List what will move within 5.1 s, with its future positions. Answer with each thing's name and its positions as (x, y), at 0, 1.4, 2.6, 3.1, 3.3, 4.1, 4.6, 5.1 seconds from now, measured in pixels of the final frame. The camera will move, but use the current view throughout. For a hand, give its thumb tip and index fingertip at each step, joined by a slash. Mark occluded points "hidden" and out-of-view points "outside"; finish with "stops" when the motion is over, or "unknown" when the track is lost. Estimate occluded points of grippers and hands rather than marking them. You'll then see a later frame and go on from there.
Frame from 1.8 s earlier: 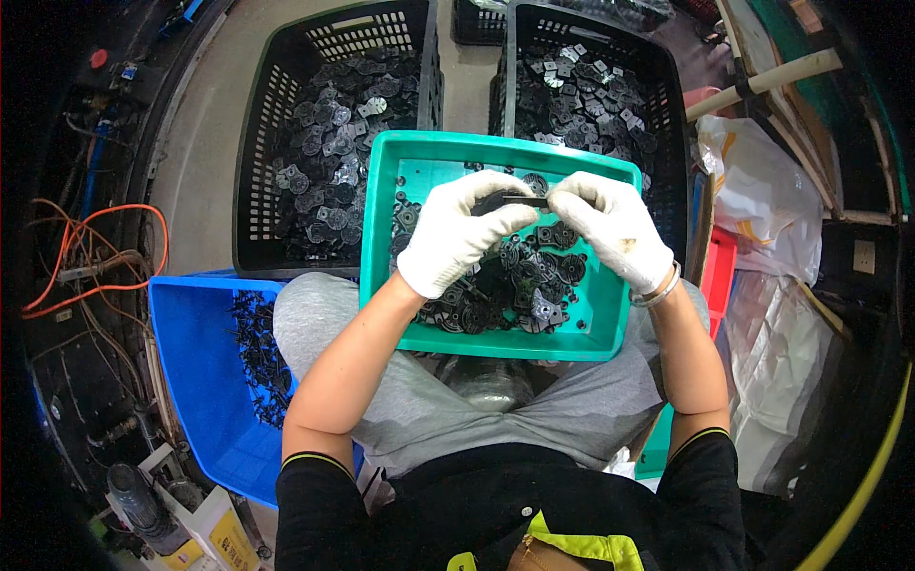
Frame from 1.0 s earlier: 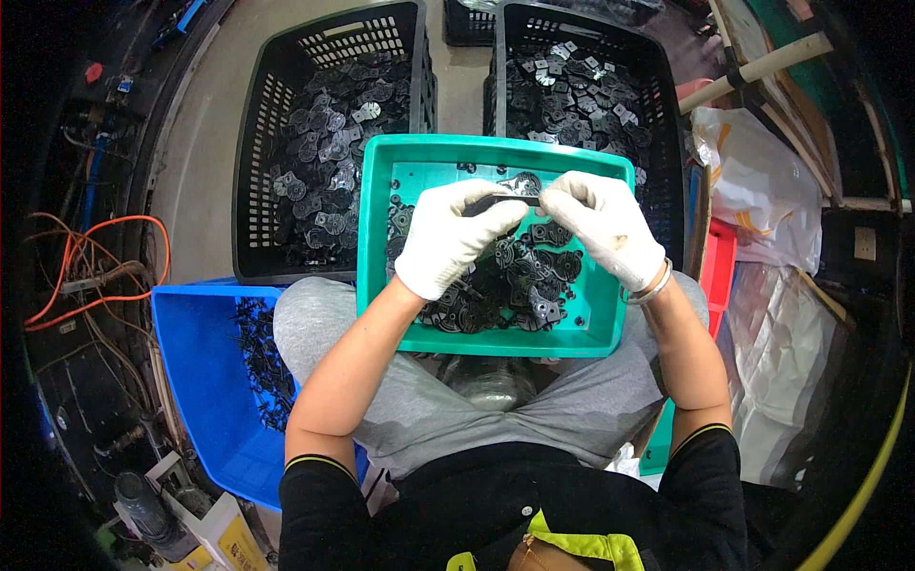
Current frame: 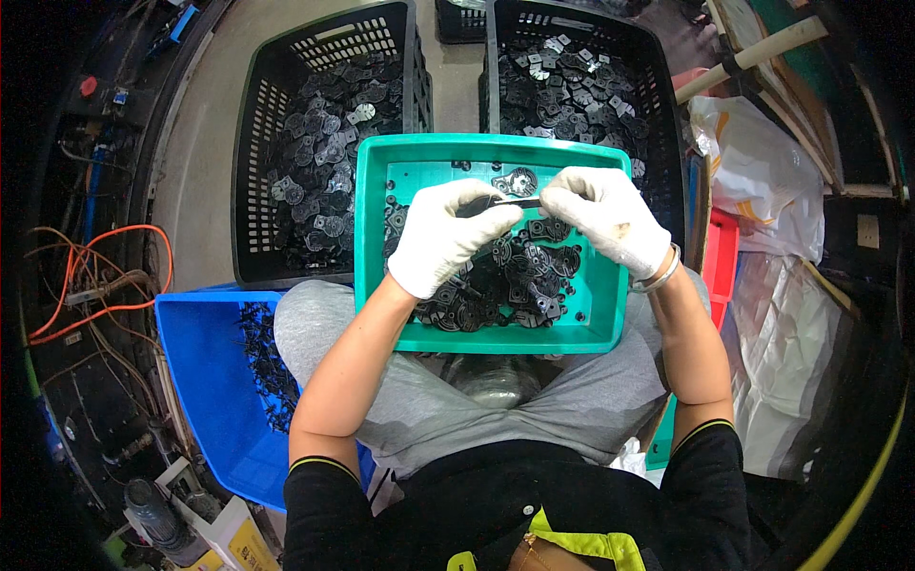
small trimming knife: (526, 201) (515, 186) (509, 193) (506, 187) (524, 166) (548, 138) (777, 113) hidden
black plastic disc with tab: (475, 207) (493, 197) (484, 194) (480, 193) (483, 191) (472, 186) (460, 205) (509, 183)
left hand: (516, 217)/(508, 209) (513, 195)/(516, 168) (512, 199)/(504, 163) (506, 202)/(502, 168) (504, 203)/(495, 154) (508, 199)/(477, 152) (461, 174)/(461, 166) (501, 181)/(492, 154)
right hand: (548, 198)/(549, 212) (541, 185)/(535, 208) (535, 194)/(530, 220) (537, 189)/(527, 214) (547, 174)/(534, 197) (566, 154)/(551, 160) (767, 124)/(767, 114) (784, 84)/(787, 79)

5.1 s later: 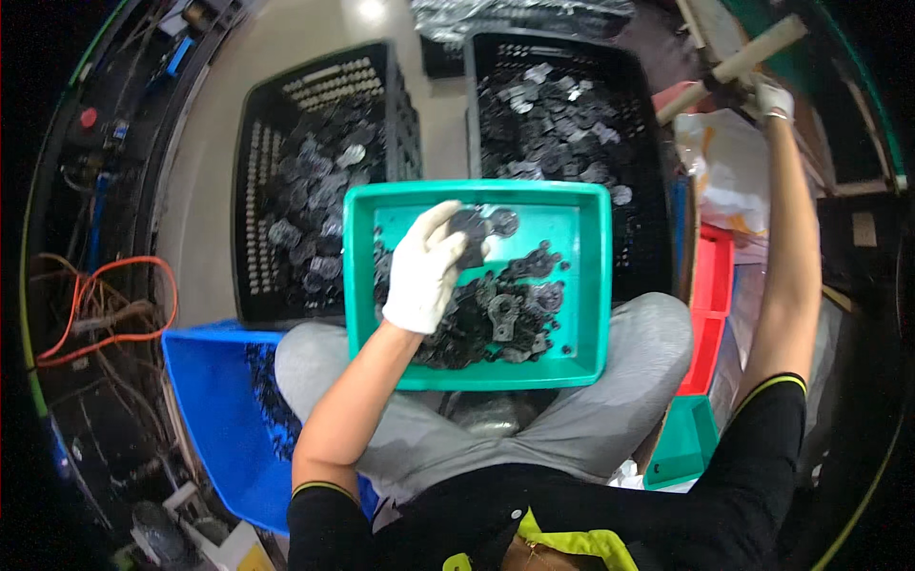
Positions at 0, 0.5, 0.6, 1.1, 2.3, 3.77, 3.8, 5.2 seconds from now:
black plastic disc with tab: (469, 237) (454, 245) (447, 248) (480, 271) (492, 362) (551, 332) (551, 332) (519, 336)
left hand: (460, 238)/(453, 209) (446, 243)/(441, 210) (447, 246)/(442, 212) (476, 276)/(468, 248) (494, 370)/(492, 341) (485, 332)/(496, 298) (485, 331)/(496, 295) (481, 353)/(475, 319)
right hand: (744, 83)/(747, 77) (739, 96)/(734, 99) (703, 117)/(696, 115) (488, 289)/(489, 276) (510, 378)/(501, 355) (563, 348)/(547, 339) (562, 348)/(546, 339) (530, 356)/(523, 337)

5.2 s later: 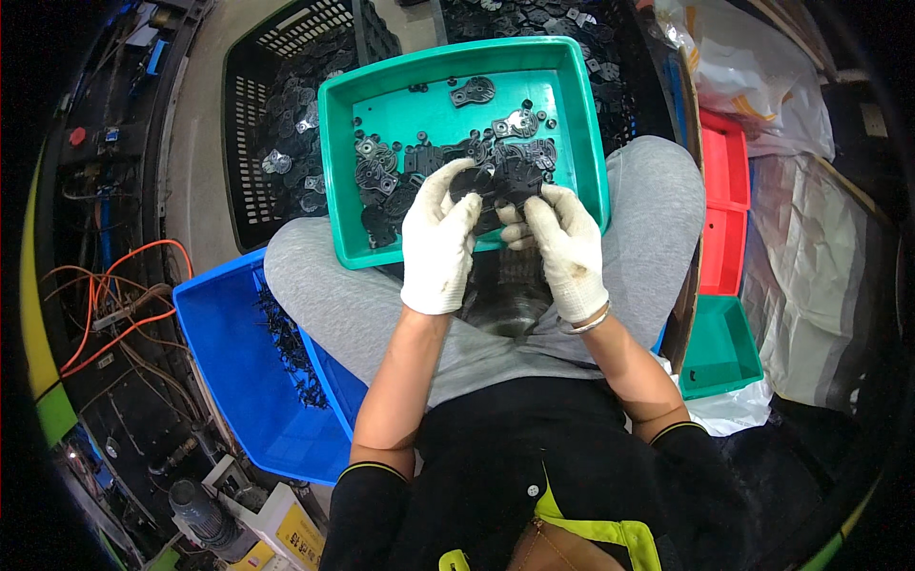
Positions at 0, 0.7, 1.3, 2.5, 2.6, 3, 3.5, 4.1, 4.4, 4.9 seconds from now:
black plastic disc with tab: (520, 183) (524, 179) (488, 202) hidden hidden hidden hidden hidden hidden hidden
black plastic disc with tab: hidden hidden hidden hidden hidden (501, 174) (454, 212) (391, 224) stops
black plastic disc with tab: hidden hidden hidden hidden hidden hidden hidden (443, 153) (463, 144) (441, 198)
left hand: (476, 198)/(468, 165) (456, 184)/(463, 156) (437, 196)/(455, 167) (360, 203)/(362, 192) (360, 207)/(361, 195) (384, 211)/(395, 196) (448, 215)/(467, 193) (403, 240)/(394, 205) (406, 240)/(397, 201) (420, 235)/(408, 200)
right hand: (533, 200)/(527, 189) (537, 195)/(521, 189) (495, 218)/(499, 189) (539, 171)/(541, 154) (530, 187)/(526, 175) (507, 183)/(488, 197) (477, 210)/(472, 259) (432, 162)/(445, 145) (448, 146)/(446, 129) (433, 210)/(424, 179)

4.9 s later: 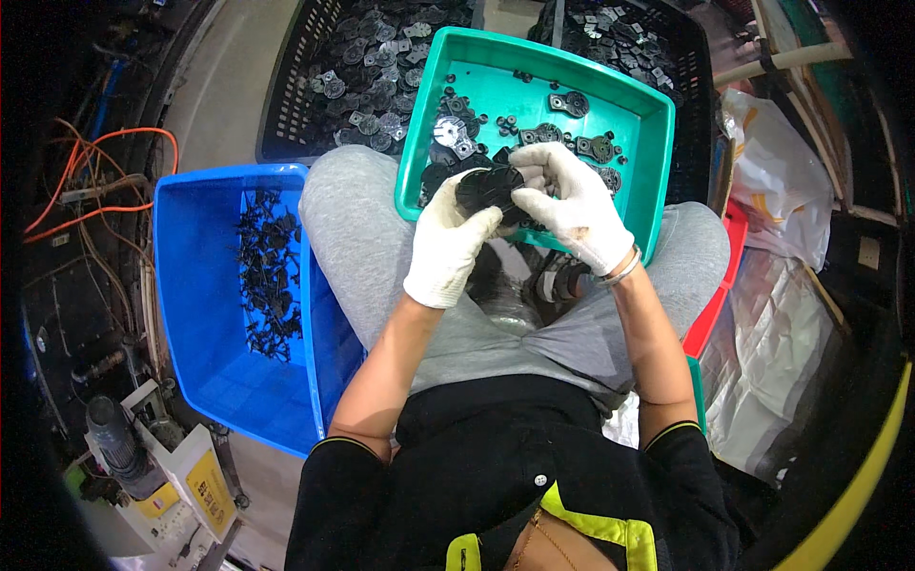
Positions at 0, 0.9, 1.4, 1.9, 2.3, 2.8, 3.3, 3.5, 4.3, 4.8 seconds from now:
black plastic disc with tab: (476, 191) (316, 88) (324, 97) (347, 84) hidden hidden hidden hidden hidden hidden
black plastic disc with tab: (505, 184) (518, 177) (496, 162) (257, 264) stops
black plastic disc with tab: hidden hidden hidden hidden (512, 160) (514, 162) (489, 167) (476, 155) (448, 148) (429, 143)
left hand: (498, 212)/(492, 174) (319, 84)/(321, 77) (339, 87)/(344, 87) (346, 75)/(352, 71) (356, 59)/(351, 61) (500, 158)/(506, 124) (486, 173)/(485, 169) (471, 161)/(475, 157) (455, 150)/(457, 139) (433, 147)/(429, 130)
right hand: (521, 194)/(518, 161) (533, 190)/(540, 171) (516, 173)/(526, 158) (310, 247)/(300, 222) (521, 171)/(529, 156) (535, 169)/(527, 151) (529, 158)/(522, 147) (519, 156)/(513, 147) (489, 167)/(491, 158) (502, 159)/(507, 153)

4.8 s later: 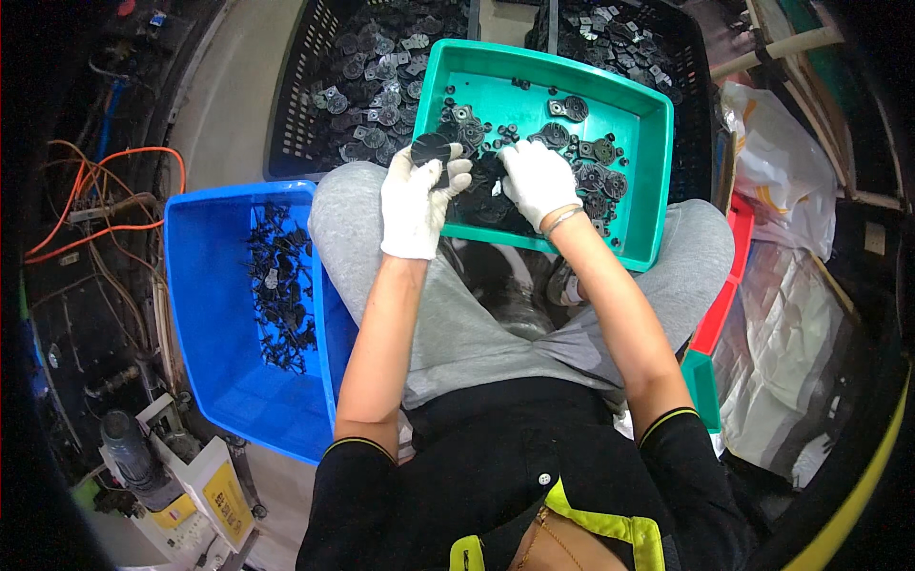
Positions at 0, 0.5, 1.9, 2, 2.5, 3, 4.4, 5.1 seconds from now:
black plastic disc with tab: (493, 166) (503, 145) hidden hidden hidden hidden hidden hidden
black plastic disc with tab: hidden hidden hidden hidden (476, 142) (536, 148) (533, 136) (530, 152)
left hand: (436, 158)/(431, 142) (449, 157)/(444, 133) (323, 87)/(342, 86) (318, 87)/(335, 91) (400, 94)/(403, 86) (511, 152)/(524, 125) (505, 142)/(512, 127) (498, 149)/(494, 123)
right hand: (505, 167)/(510, 160) (514, 165)/(507, 155) (626, 70)/(613, 70) (619, 70)/(607, 68) (476, 156)/(483, 122) (536, 150)/(527, 149) (530, 159)/(548, 126) (535, 163)/(538, 146)

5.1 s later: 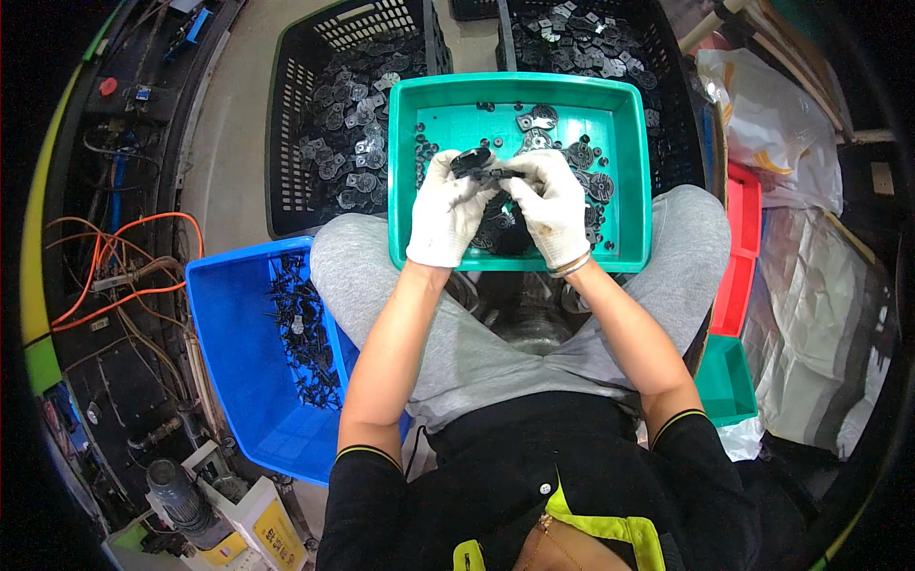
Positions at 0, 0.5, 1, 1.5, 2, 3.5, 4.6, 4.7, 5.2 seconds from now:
black plastic disc with tab: hidden hidden hidden (492, 154) (476, 145) (491, 163) (507, 137) (541, 91) hidden
left hand: (469, 179)/(462, 154) (470, 184)/(458, 160) (340, 109)/(351, 101) (461, 195)/(450, 177) (478, 165)/(471, 142) (489, 178)/(490, 164) (490, 164)/(489, 144) (477, 161)/(472, 146) (489, 197)/(480, 179)
right hand: (510, 184)/(509, 167) (514, 184)/(511, 166) (599, 43)/(581, 48) (499, 164)/(491, 150) (494, 162)/(488, 150) (516, 165)/(508, 143) (511, 153)/(504, 146) (555, 93)/(533, 100) (518, 183)/(510, 176)

